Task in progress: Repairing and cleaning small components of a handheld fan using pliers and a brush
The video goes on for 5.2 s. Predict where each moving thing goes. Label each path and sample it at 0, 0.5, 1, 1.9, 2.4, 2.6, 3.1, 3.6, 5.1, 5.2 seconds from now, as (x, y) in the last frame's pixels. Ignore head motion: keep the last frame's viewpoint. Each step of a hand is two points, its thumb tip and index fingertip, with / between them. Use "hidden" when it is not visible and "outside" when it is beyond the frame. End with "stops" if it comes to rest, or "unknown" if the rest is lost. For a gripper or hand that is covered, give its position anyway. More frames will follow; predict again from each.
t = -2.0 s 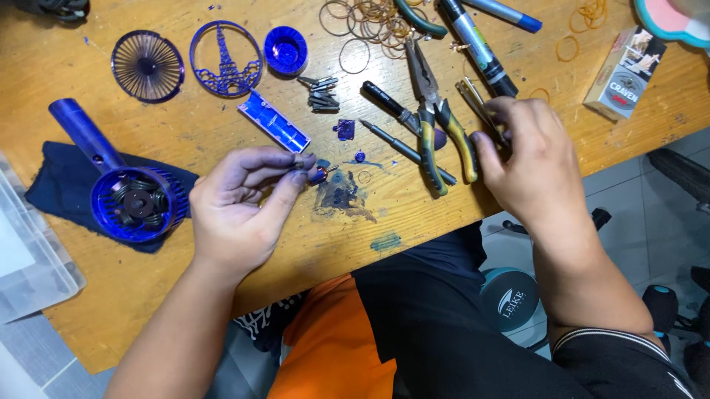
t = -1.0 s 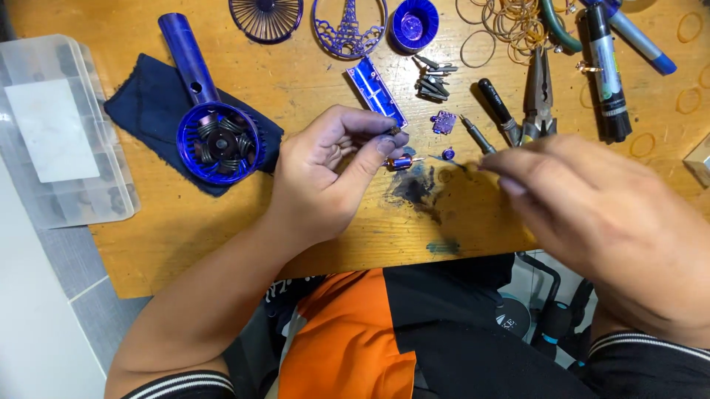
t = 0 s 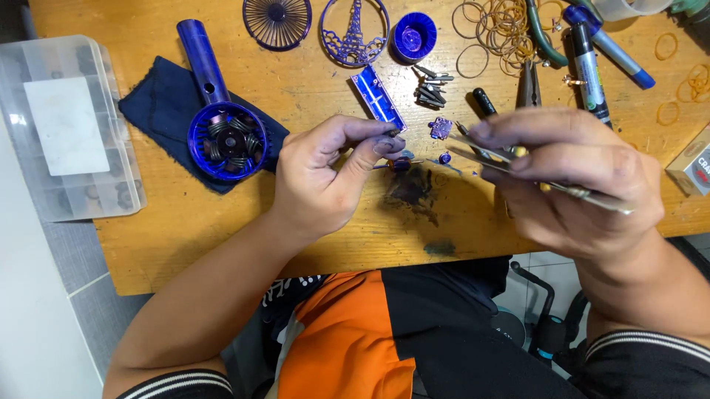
metal tweezers: (538, 180) (468, 180) (462, 181) (486, 168) (488, 164) (483, 170) (463, 173) (470, 171) (464, 173) (463, 174)
right hand: (494, 176)/(524, 172) (447, 181)/(459, 170) (442, 183)/(451, 170) (457, 165)/(476, 159) (452, 164)/(474, 156) (449, 167)/(471, 157) (442, 167)/(453, 161) (443, 161)/(459, 159) (438, 168)/(454, 159) (439, 168)/(453, 161)

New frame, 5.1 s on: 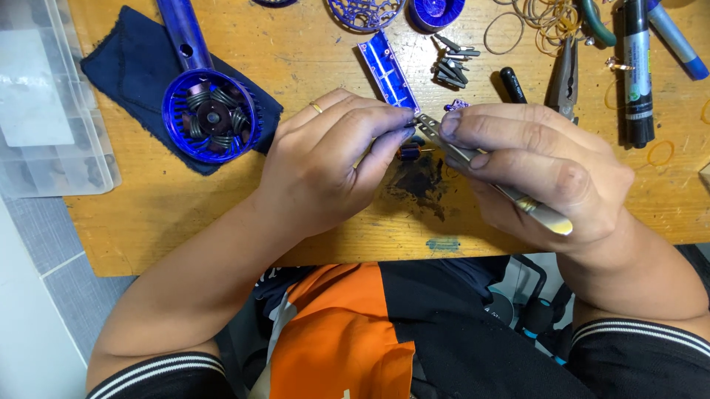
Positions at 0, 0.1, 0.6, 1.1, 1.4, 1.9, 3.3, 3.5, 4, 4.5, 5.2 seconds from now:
metal tweezers: (493, 177) (491, 179) (495, 182) (502, 181) (488, 184) (494, 182) (494, 177) (498, 179) (509, 178) (501, 175) (504, 174)
left hand: (406, 124)/(404, 115) (408, 124)/(405, 116) (407, 125)/(407, 118) (406, 124)/(405, 116) (408, 125)/(407, 117) (412, 124)/(409, 118) (409, 125)/(413, 126) (410, 129)/(414, 127) (408, 129)/(418, 131) (406, 124)/(409, 122) (408, 126)/(409, 124)
right hand: (460, 168)/(483, 161) (461, 168)/(481, 163) (466, 173)/(485, 168) (464, 163)/(493, 162) (462, 176)/(479, 171) (466, 173)/(483, 167) (461, 161)/(476, 169) (464, 159)/(478, 173) (466, 147)/(491, 168) (457, 164)/(495, 157) (459, 162)/(495, 157)

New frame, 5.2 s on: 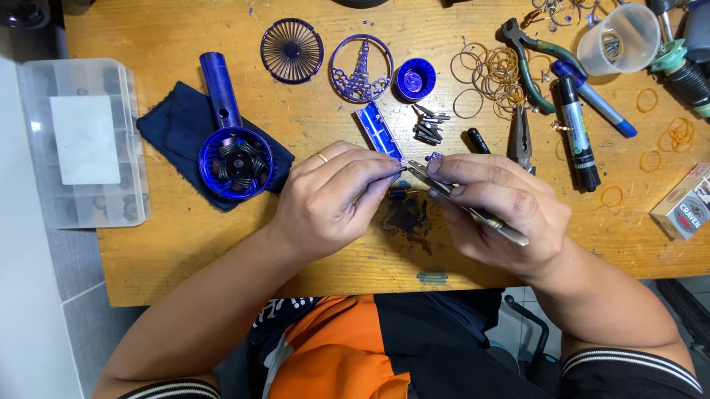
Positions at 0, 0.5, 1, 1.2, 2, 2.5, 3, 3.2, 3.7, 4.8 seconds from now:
metal tweezers: (467, 205) (464, 207) (467, 208) (460, 211) (456, 213) (457, 214) (469, 214) (465, 214) (459, 217) (461, 218)
right hand: (434, 197)/(458, 192) (432, 197)/(454, 193) (433, 198)/(459, 196) (434, 207)/(452, 200) (437, 211)/(445, 200) (437, 207)/(447, 202) (437, 206)/(460, 201) (434, 206)/(456, 200) (438, 215)/(446, 204) (437, 216)/(451, 205)

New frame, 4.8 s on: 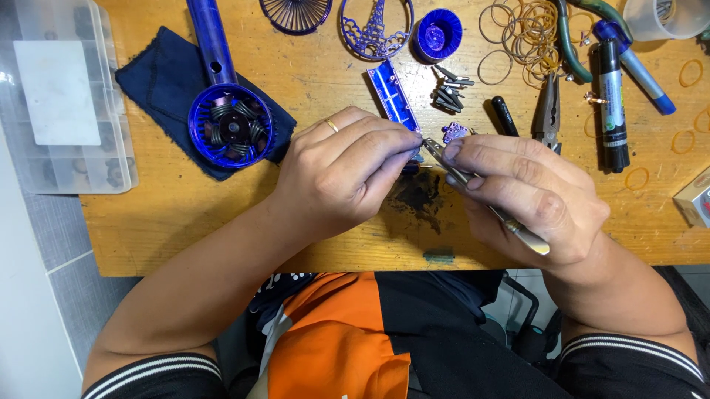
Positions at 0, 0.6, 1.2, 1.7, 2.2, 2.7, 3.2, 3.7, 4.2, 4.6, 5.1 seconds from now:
metal tweezers: (486, 197) (491, 197) (516, 162) (515, 147) (457, 174) (455, 169) (478, 160) (458, 187) (599, 132) (579, 140) (586, 137)
small dark motor end cap: (422, 143) (424, 145) (424, 156) (408, 145) (417, 150) (422, 153) (420, 154) (426, 161) (405, 152) (404, 147) (403, 138)
left hand: (411, 142)/(415, 140) (411, 143)/(418, 142) (416, 162)/(420, 149) (399, 153)/(407, 139) (408, 159)/(414, 144) (415, 155)/(421, 142) (413, 151)/(422, 141) (417, 156)/(426, 149) (398, 157)/(406, 148) (395, 155)/(402, 145) (395, 145)/(401, 131)
right hand: (458, 195)/(477, 182) (462, 190)/(486, 183) (488, 171)/(519, 151) (497, 159)/(500, 145) (444, 165)/(437, 160) (450, 155)/(447, 154) (460, 143)/(450, 127) (445, 161)/(436, 155) (627, 143)/(644, 127) (597, 141)/(614, 123) (561, 49)/(597, 12)

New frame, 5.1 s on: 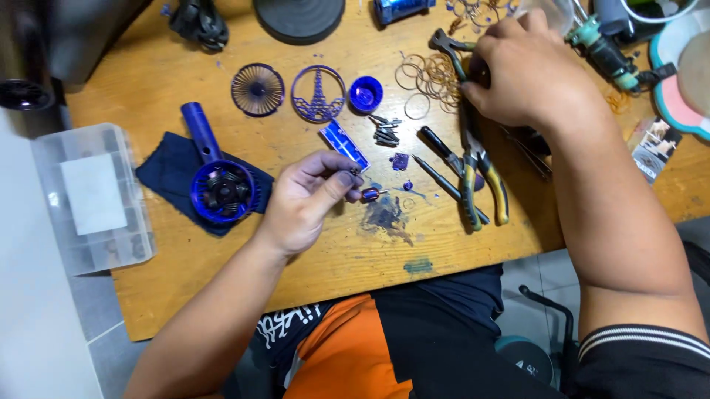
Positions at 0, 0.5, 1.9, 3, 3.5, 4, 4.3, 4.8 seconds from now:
small dark motor end cap: (355, 173) (357, 170) (349, 165) (349, 163) (344, 160) (340, 155) stops
green-handled cutting pliers: (461, 53) (476, 48) (395, 158) (393, 157) (390, 149) (380, 151) stops
left hand: (350, 179)/(353, 168) (350, 176)/(355, 166) (338, 165)/(344, 158) (336, 166)/(344, 157) (332, 165)/(339, 156) (333, 162)/(339, 156) (333, 160)/(340, 150) (331, 159)/(338, 149)
right hand: (464, 84)/(483, 53) (482, 58)/(497, 50) (417, 165)/(434, 168) (419, 162)/(436, 166) (411, 170)/(432, 156) (395, 179)/(416, 162) (391, 183)/(416, 165) (389, 184)/(414, 165)

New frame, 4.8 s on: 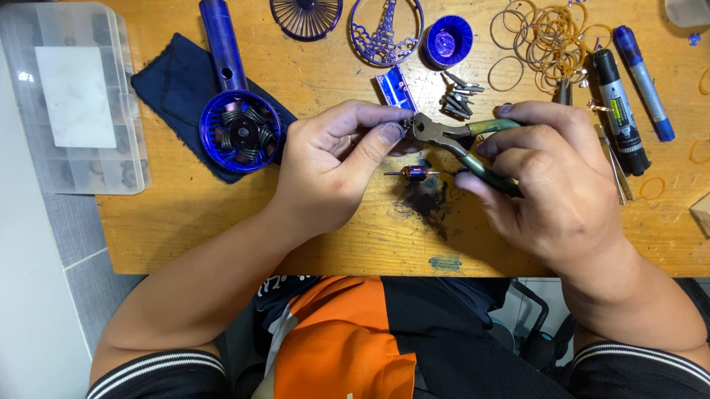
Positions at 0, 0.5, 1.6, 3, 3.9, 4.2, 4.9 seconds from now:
small dark motor end cap: (406, 124) (406, 127) (413, 141) (421, 142) (414, 138) (411, 139) (415, 147)
green-handled cutting pliers: (464, 139) (462, 144) (462, 158) (476, 144) (466, 149) (464, 150) (469, 154)
left hand: (394, 130)/(404, 118) (396, 133)/(407, 121) (407, 142)/(418, 133) (409, 151)/(412, 130) (402, 145)/(414, 125) (402, 144)/(414, 128) (407, 162)/(421, 130)
right hand: (459, 179)/(500, 165) (463, 179)/(508, 167) (457, 166)/(506, 184) (471, 173)/(514, 167) (460, 172)/(512, 181) (467, 173)/(514, 184) (475, 176)/(525, 181)

